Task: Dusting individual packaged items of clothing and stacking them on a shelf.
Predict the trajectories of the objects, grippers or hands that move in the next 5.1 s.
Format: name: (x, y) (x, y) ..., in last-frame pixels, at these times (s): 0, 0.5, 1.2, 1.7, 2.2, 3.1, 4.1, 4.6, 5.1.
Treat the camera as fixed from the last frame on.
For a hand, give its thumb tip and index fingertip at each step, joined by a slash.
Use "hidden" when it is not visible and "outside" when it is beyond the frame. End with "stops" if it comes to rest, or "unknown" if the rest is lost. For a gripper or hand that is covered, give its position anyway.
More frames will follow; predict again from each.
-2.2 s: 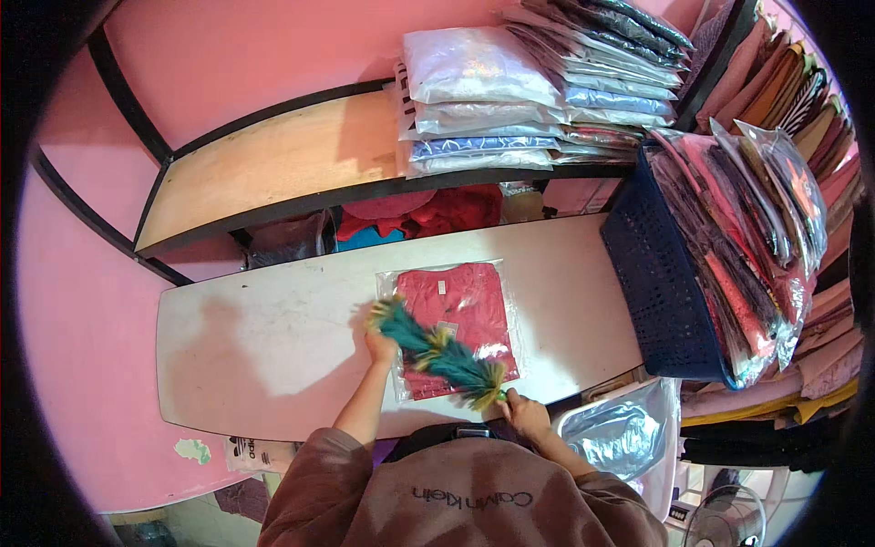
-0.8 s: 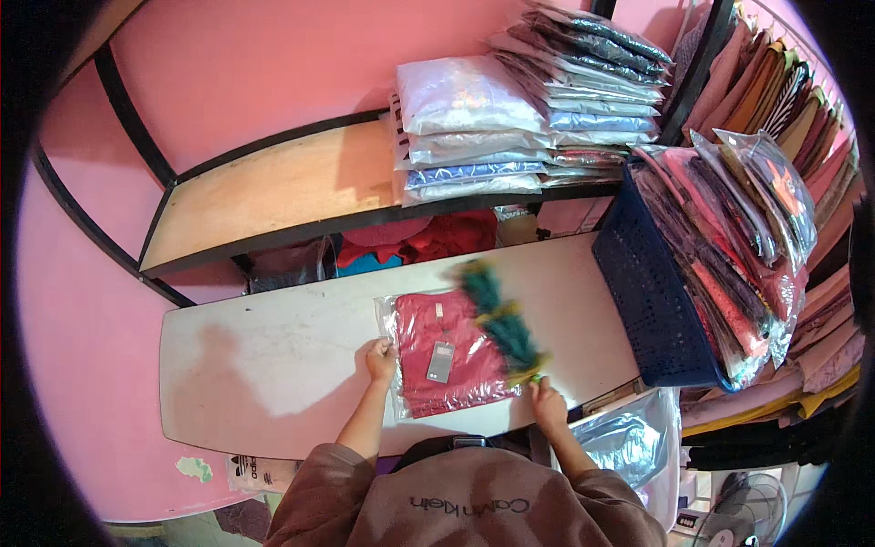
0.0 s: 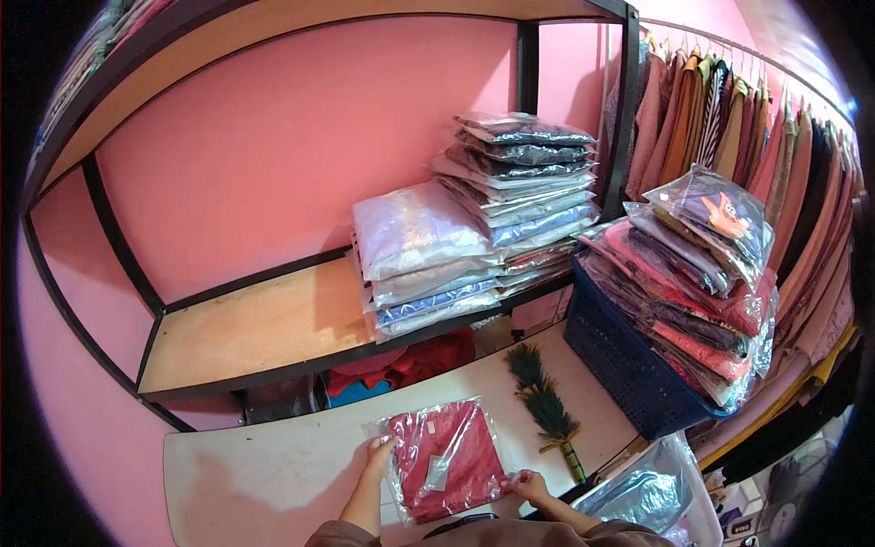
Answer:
red garment in clear bag: (443, 458) (449, 454) (536, 205) (542, 113) (527, 124) (537, 123) (558, 139) stops
left hand: (397, 439)/(393, 436) (407, 438)/(404, 430) (443, 193)/(449, 178) (471, 91)/(458, 87) (467, 125)/(446, 110) (476, 134)/(446, 131) (434, 504)/(429, 505) stops
right hand: (504, 482)/(510, 479) (482, 479)/(483, 471) (575, 291)/(593, 266) (564, 123)/(566, 117) (566, 121)/(606, 113) (569, 142)/(586, 133) (552, 514)/(552, 509) outside outside

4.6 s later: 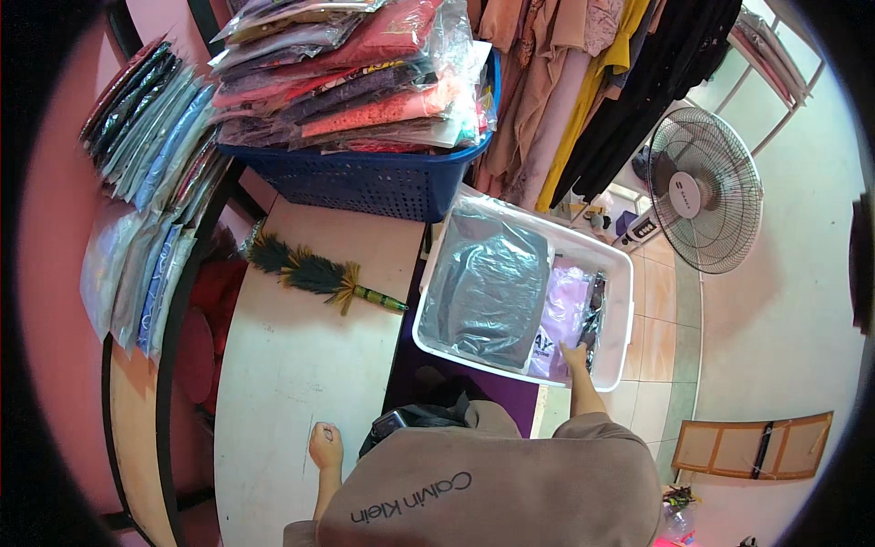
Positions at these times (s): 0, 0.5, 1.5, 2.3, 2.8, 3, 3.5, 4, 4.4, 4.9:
green feather duster: (323, 275) (323, 275) (323, 275) (323, 275) (324, 270) (301, 281) (265, 327) (264, 341) (304, 401) (314, 406)
lilac PLAY shirt in clear bag: (561, 321) (556, 314) (278, 339) (290, 393) (288, 387) (296, 385) (298, 386) stops
left hand: (330, 428)/(327, 433) (329, 430)/(327, 435) (345, 393)/(332, 375) (340, 444)/(323, 444) (348, 454)/(316, 452) (353, 466)/(343, 465) (360, 469)/(355, 468) (359, 470)/(345, 474) (368, 472)/(351, 474) (372, 470)/(357, 474)
right hand: (560, 339)/(579, 337) (542, 323)/(553, 326) (374, 378)/(383, 364) (349, 385)/(334, 353) (375, 297)/(374, 276) (355, 297)/(358, 284) (310, 320)/(322, 306) (314, 312)/(321, 299) (332, 336)/(329, 322) (337, 334)/(335, 322)

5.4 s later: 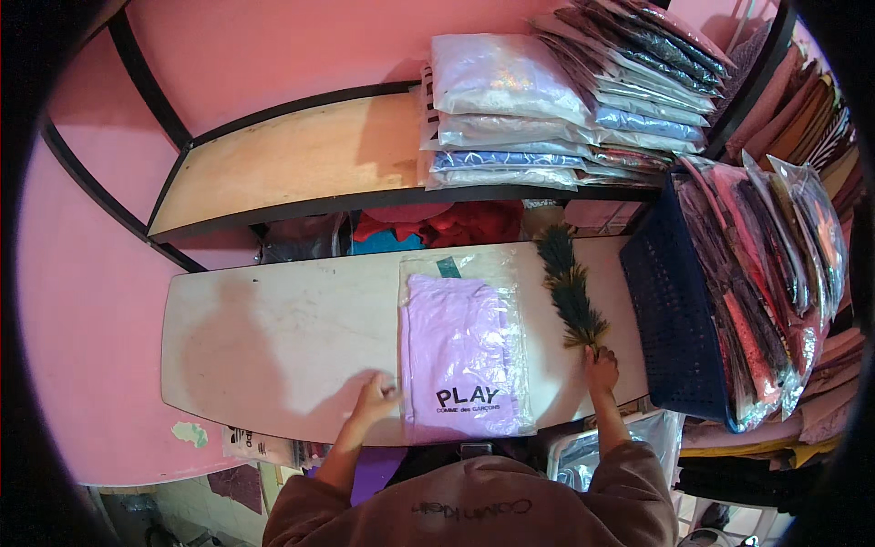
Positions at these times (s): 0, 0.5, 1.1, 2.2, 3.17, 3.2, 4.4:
green feather duster: (571, 301) (574, 310) (574, 310) (491, 307) (558, 330) stops
lilac PLAY shirt in clear bag: (461, 349) (468, 348) (466, 228) (465, 323) stops
left hand: (401, 394)/(387, 379) (405, 275)/(402, 279) (346, 242)/(348, 249) (400, 402)/(411, 395) (405, 395)/(406, 392) (404, 391)/(404, 389) (429, 391)/(436, 384)
right hand: (582, 347)/(595, 348) (509, 283)/(513, 287) (578, 261)/(576, 263) (532, 343)/(541, 336) (523, 406)/(526, 385) (519, 403)/(521, 386) (463, 402)/(460, 382)

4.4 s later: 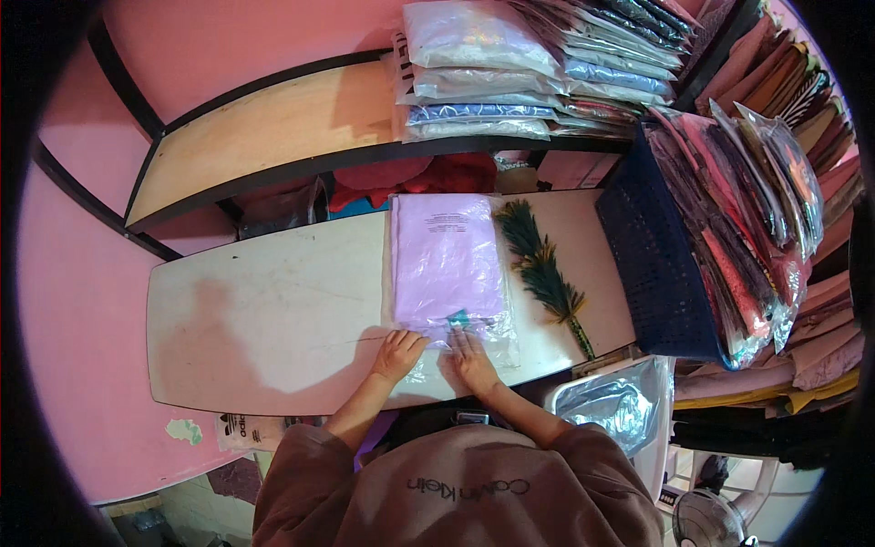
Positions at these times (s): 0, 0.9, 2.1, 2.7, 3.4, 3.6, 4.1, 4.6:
green feather duster: (544, 278) (544, 278) (544, 278) (437, 333) (541, 273) (552, 270) (565, 271) (565, 271)
left hand: (419, 347)/(425, 340) (414, 355)/(422, 350) (394, 323)/(385, 333) (393, 322)/(386, 330) (395, 323)/(385, 334) (396, 323)/(387, 331) (404, 342)/(404, 327) (355, 268)/(360, 277)
right hand: (454, 359)/(449, 337) (470, 332)/(485, 304) (512, 307)/(522, 306) (496, 360)/(493, 354) (547, 318)/(552, 314) (541, 323)/(557, 303) (499, 326)/(490, 301) (535, 249)/(528, 257)

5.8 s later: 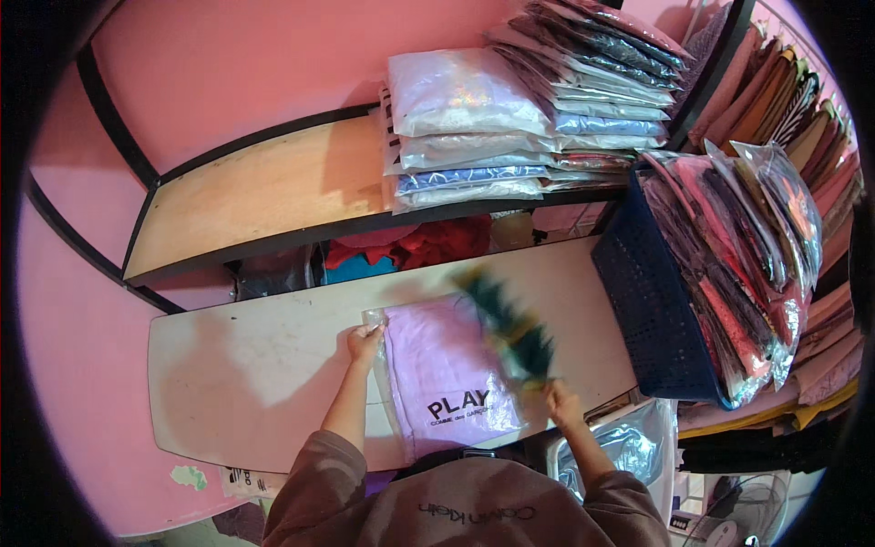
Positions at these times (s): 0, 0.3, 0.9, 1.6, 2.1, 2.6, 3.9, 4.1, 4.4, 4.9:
green feather duster: (520, 342) (520, 339) (544, 324) stops
lilac PLAY shirt in clear bag: (444, 375) (447, 372) (446, 370) (456, 360) (462, 150) (467, 85) (461, 91) (463, 104) (454, 93) (457, 103)
left hand: (382, 326)/(380, 329) (385, 323)/(383, 327) (398, 324)/(393, 315) (419, 311)/(418, 301) (360, 79)/(365, 77) (395, 25)/(402, 30) (372, 66)/(365, 82) (376, 82)/(385, 96) (374, 69)/(380, 80) (384, 89)/(388, 88)
right hand: (547, 396)/(548, 388) (548, 383)/(550, 377) (508, 418)/(514, 419) (479, 415)/(488, 400) (537, 244)/(554, 211) (520, 104)/(537, 103) (513, 119)/(543, 121) (512, 102)/(555, 79) (459, 67)/(484, 54) (489, 52)/(492, 41)

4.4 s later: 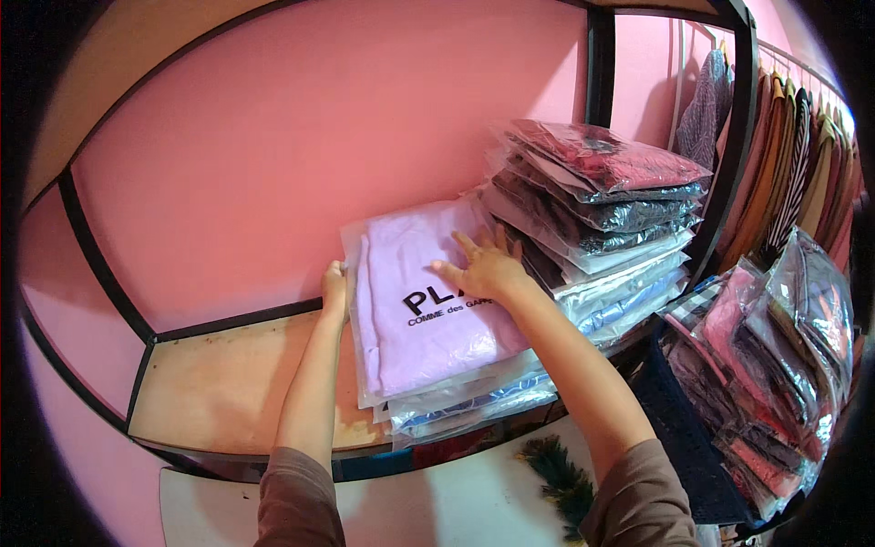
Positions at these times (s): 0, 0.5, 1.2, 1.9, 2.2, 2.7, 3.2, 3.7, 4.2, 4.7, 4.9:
left hand: (345, 264)/(355, 273) (363, 277)/(368, 273) (375, 252)/(376, 244) (381, 258)/(386, 263) (366, 290)/(374, 278) (377, 323)/(365, 297) (352, 359)/(354, 329) outside/(396, 532) outside outside outside
right hand: (438, 268)/(465, 236) (470, 233)/(473, 213) (443, 256)/(463, 239) (447, 238)/(475, 229) (450, 311)/(475, 262) (481, 388)/(514, 344) (498, 438)/(529, 400) outside outside outside outside

